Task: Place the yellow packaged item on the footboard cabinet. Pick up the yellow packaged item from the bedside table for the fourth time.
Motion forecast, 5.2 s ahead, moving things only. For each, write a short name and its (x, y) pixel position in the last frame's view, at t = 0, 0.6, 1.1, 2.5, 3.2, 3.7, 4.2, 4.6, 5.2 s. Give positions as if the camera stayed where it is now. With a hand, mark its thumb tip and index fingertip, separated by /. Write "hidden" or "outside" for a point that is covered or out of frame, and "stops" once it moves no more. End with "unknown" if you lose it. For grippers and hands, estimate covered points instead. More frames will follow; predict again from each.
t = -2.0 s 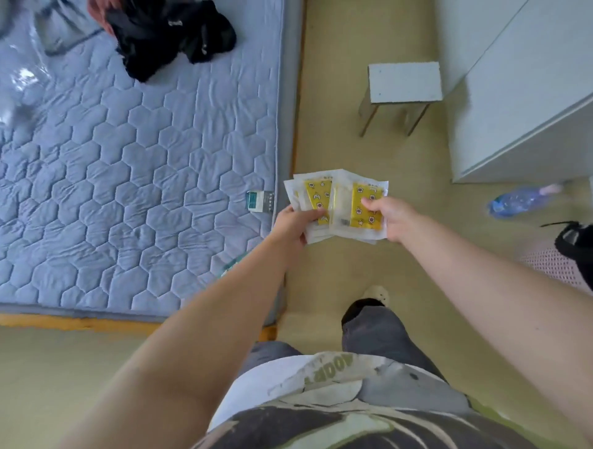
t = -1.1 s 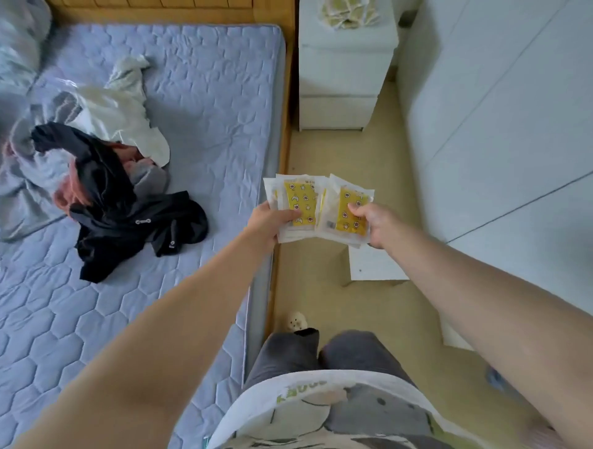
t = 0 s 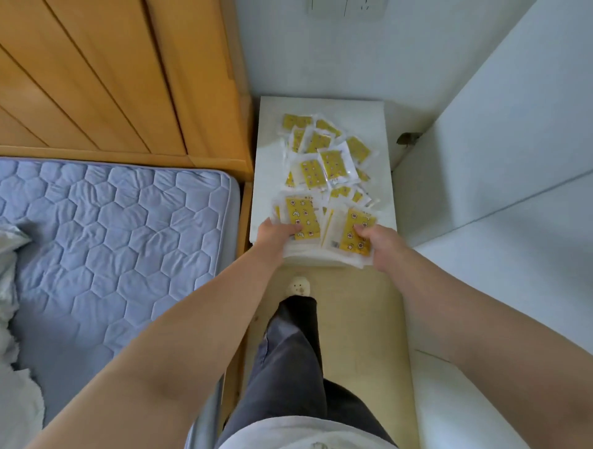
bunch of yellow-and-white packets: (300, 220) (313, 174) (310, 161) hidden hidden hidden hidden hidden hidden
bunch of yellow-and-white packets: (352, 232) (340, 175) (338, 165) hidden hidden hidden hidden hidden hidden
left hand: (306, 226)/(289, 220) (316, 180)/(294, 151) (297, 169)/(285, 140) unknown
right hand: (349, 227)/(351, 227) (338, 174)/(357, 166) (336, 169)/(349, 156) unknown

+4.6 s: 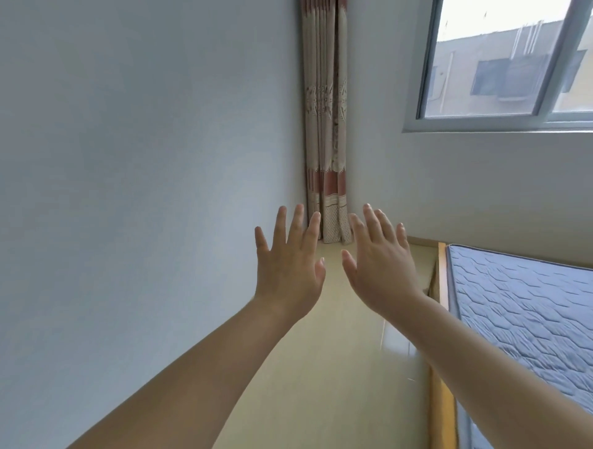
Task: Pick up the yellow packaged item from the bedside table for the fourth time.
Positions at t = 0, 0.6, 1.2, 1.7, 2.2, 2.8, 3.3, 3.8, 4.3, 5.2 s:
left hand: (322, 252)/(314, 207) (297, 194)/(299, 173) (380, 167)/(384, 154) (417, 148)/(423, 140) (489, 145)/(498, 135) (590, 148)/outside outside outside outside outside
right hand: (343, 247)/(354, 207) (316, 188)/(329, 178) (392, 163)/(401, 159) (426, 144)/(435, 142) (498, 145)/(510, 143) outside outside outside outside outside

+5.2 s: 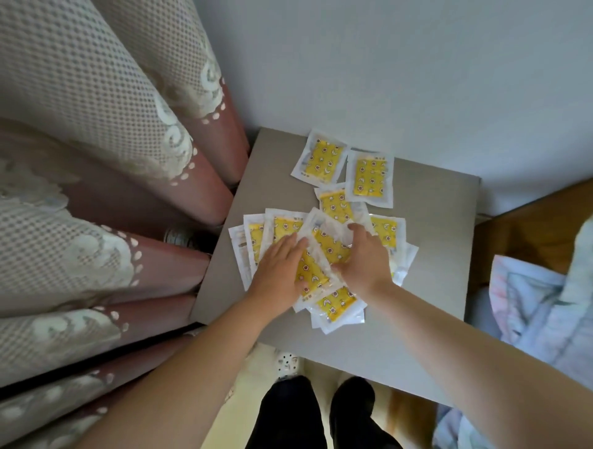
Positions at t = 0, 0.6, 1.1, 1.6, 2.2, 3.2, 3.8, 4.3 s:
bunch of yellow-and-white packets: (315, 261) (316, 253) (304, 232) (274, 253) (281, 280) (309, 292) stops
bunch of yellow-and-white packets: (335, 302) (335, 302) (335, 302) (330, 287) (351, 301) (352, 277) (363, 284) (391, 295)
left hand: (309, 277)/(305, 231) (306, 245)/(284, 205) (305, 225)/(310, 216) (267, 245)/(280, 236) (283, 287)/(284, 266) (312, 294)/(310, 280) (312, 297)/(300, 277) (311, 301)/(306, 284)
right hand: (333, 263)/(347, 230) (331, 264)/(342, 257) (338, 241)/(345, 216) (320, 294)/(368, 282) (340, 303)/(353, 297) (352, 283)/(362, 283) (357, 289)/(365, 284) (384, 299)/(381, 285)

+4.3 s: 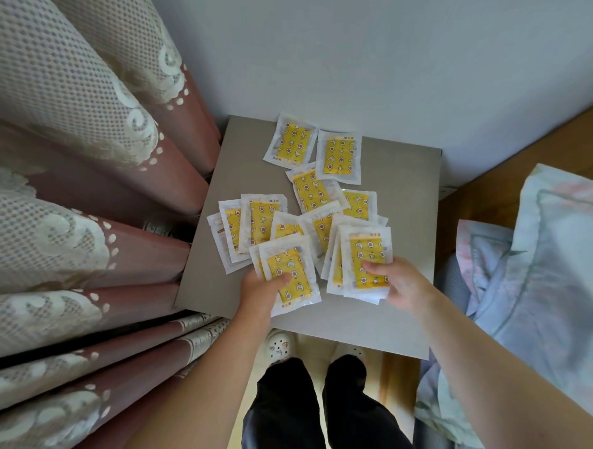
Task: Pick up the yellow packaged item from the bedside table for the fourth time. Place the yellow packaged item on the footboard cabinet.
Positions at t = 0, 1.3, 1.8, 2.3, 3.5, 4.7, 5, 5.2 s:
bunch of yellow-and-white packets: (287, 272) outside outside hidden hidden hidden hidden hidden
bunch of yellow-and-white packets: (363, 261) outside hidden hidden hidden hidden hidden hidden
left hand: (291, 277)/(285, 261) outside outside unknown
right hand: (358, 267)/(355, 255) outside outside unknown

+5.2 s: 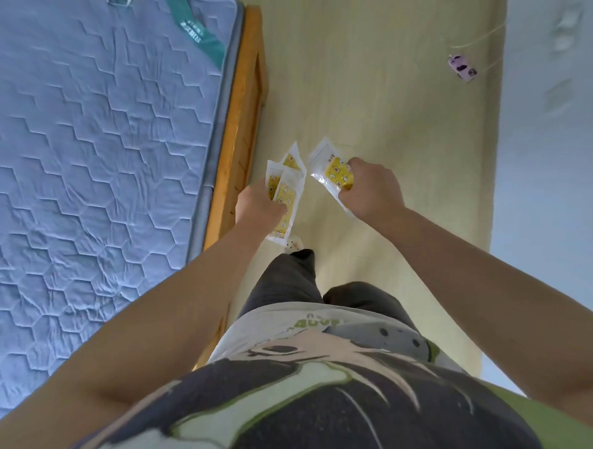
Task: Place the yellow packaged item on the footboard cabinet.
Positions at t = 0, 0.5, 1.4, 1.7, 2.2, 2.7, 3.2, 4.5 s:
bunch of yellow-and-white packets: (284, 196) (245, 16) outside outside outside outside outside outside
bunch of yellow-and-white packets: (335, 173) outside outside outside outside outside outside outside
left hand: (281, 206)/(280, 196) (248, 28)/(240, 20) outside outside outside outside outside outside
right hand: (349, 186)/(349, 175) outside outside outside outside outside outside outside

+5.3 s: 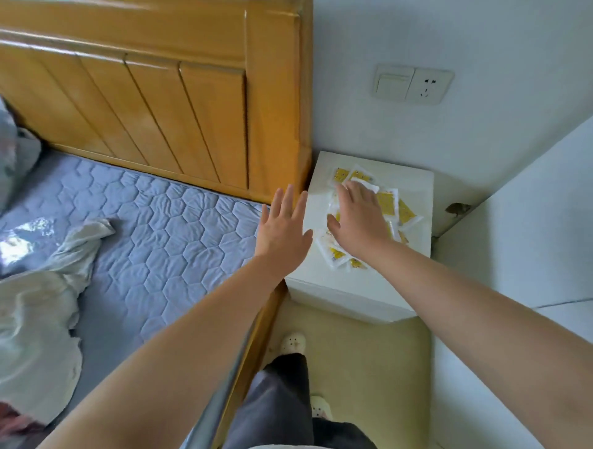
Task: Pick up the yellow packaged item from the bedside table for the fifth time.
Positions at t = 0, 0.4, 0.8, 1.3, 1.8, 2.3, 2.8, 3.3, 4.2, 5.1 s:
left hand: (309, 223)/(300, 186) (74, 305)/(8, 249) unknown
right hand: (330, 213)/(339, 185) (102, 279)/(96, 217) unknown

